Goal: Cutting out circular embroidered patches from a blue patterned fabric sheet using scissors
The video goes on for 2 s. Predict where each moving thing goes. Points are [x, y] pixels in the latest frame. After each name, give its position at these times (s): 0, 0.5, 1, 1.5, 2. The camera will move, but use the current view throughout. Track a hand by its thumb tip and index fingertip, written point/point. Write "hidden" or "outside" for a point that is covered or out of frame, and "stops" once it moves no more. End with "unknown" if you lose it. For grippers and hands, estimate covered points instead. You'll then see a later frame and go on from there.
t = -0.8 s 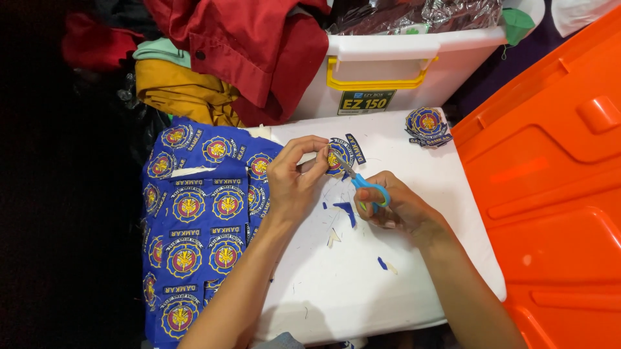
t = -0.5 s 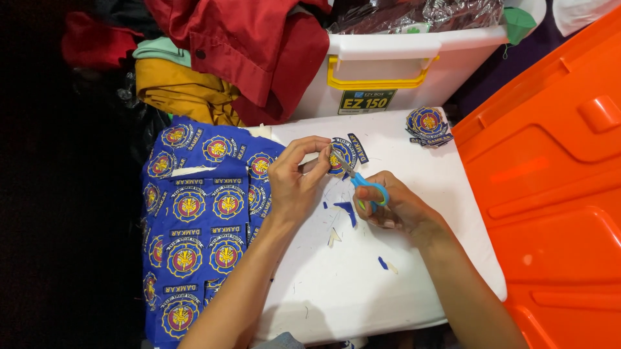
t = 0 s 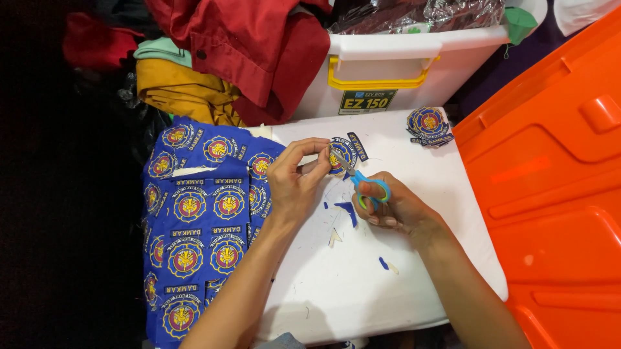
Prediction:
blue-handled scissors: [358, 178] [377, 169] [409, 142] [410, 144] [381, 161]
round blue embroidered patch: [344, 155] [342, 155] [371, 150] [370, 151] [355, 163]
left hand: [325, 150]/[326, 144] [324, 149]/[324, 144] [339, 159]/[341, 154] [359, 172]/[347, 165] [346, 163]/[346, 157]
right hand: [357, 181]/[368, 214] [369, 180]/[381, 199] [383, 149]/[409, 166] [382, 150]/[408, 166] [358, 166]/[381, 181]

